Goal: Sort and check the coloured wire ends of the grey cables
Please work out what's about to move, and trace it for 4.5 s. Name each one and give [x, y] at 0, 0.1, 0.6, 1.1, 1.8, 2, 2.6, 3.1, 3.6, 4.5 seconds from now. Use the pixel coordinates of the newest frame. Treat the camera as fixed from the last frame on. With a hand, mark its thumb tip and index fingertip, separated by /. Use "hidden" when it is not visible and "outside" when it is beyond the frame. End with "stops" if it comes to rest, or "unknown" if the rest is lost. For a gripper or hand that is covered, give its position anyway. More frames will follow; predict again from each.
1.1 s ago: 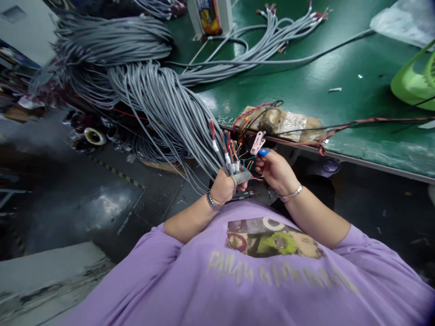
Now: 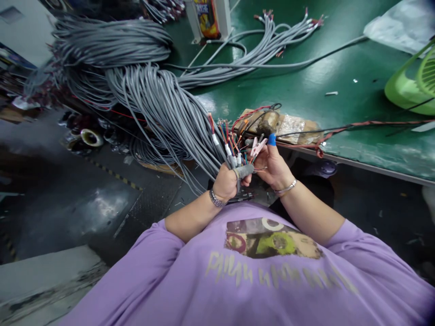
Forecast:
left hand: [256, 165]/[248, 174] [255, 167]/[248, 175] [253, 162]/[247, 171] [254, 163]/[247, 172] [259, 177]/[250, 184] [250, 167]/[245, 178] [250, 168]/[245, 178] [249, 168]/[245, 179] [247, 167]/[244, 177] [251, 168]/[246, 177]
right hand: [273, 130]/[251, 147] [276, 130]/[253, 147] [265, 132]/[254, 147] [268, 130]/[252, 145] [253, 166]/[253, 168] [261, 162]/[256, 169] [252, 161]/[256, 163] [246, 167]/[252, 168] [245, 165]/[252, 167] [248, 163]/[256, 166]

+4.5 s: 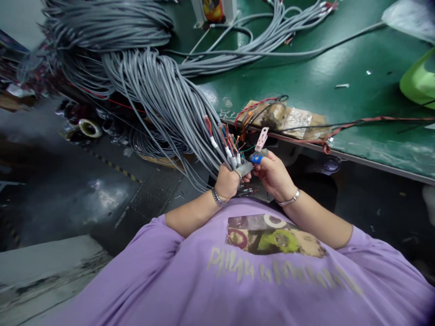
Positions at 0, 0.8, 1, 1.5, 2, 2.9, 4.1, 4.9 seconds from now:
left hand: [254, 163]/[248, 172] [253, 164]/[246, 173] [251, 163]/[246, 173] [251, 163]/[246, 173] [256, 156]/[252, 164] [259, 156]/[252, 164] [256, 155]/[248, 165] [251, 150]/[241, 157]
right hand: [251, 158]/[259, 161] [250, 161]/[256, 154] [250, 161]/[257, 153] [266, 149]/[267, 148] [273, 131]/[264, 145] [271, 120]/[253, 137] [269, 125]/[259, 137] [278, 129]/[262, 149]

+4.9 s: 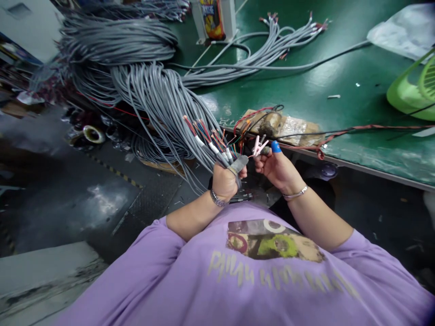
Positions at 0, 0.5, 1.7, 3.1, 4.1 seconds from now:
bunch of grey cables with coloured wire ends: [186, 125] [187, 124] [185, 124] [189, 125] [174, 135]
left hand: [249, 155]/[240, 162] [257, 156]/[247, 160] [245, 164]/[239, 166] [251, 167]/[241, 167] [242, 175]/[241, 172]
right hand: [274, 136]/[260, 155] [273, 135]/[259, 151] [277, 138]/[259, 154] [273, 140]/[258, 155] [265, 172]/[264, 170]

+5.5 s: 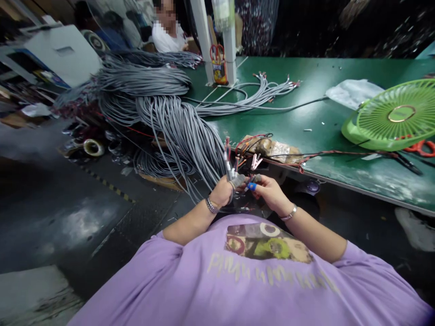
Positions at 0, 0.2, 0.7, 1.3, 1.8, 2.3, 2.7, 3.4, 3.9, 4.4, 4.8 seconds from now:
bunch of grey cables with coloured wire ends: [197, 140] [200, 142] [200, 143] [197, 142] [206, 143] [207, 144] [207, 144] [203, 145] [203, 141] stops
left hand: [246, 176]/[242, 183] [250, 176]/[243, 183] [252, 183]/[244, 188] [247, 177]/[239, 184] [254, 189]/[243, 193] [254, 193]/[243, 195] [254, 195]/[243, 196] [248, 187]/[239, 190] [256, 176]/[246, 179] stops
right hand: [247, 184]/[250, 183] [247, 181]/[252, 182] [248, 178]/[254, 182] [252, 182]/[252, 184] [249, 183]/[250, 176] [251, 189]/[248, 180] [250, 188]/[247, 180] [256, 177]/[252, 176] [265, 150]/[253, 164] [264, 148]/[249, 161] [269, 149]/[249, 162]

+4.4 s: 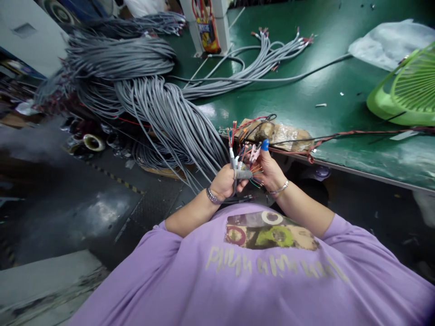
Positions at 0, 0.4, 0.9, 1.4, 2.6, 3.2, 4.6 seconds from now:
right hand: [265, 135]/[249, 151] [271, 136]/[248, 152] [261, 144]/[252, 155] [262, 140]/[251, 153] [261, 142]/[251, 152] [266, 141]/[252, 151] [269, 139]/[252, 151]

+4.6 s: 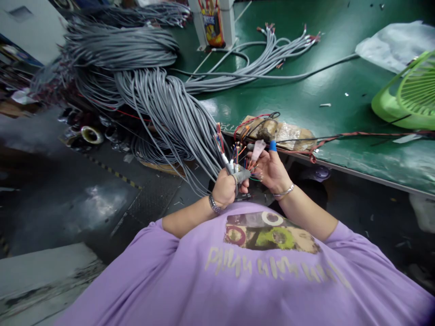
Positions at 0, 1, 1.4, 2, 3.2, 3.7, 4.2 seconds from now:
right hand: [271, 137]/[253, 148] [266, 141]/[254, 148] [254, 166]/[250, 167] [248, 170]/[251, 169] [248, 170]/[249, 171] [258, 155]/[254, 163] [267, 141]/[255, 153]

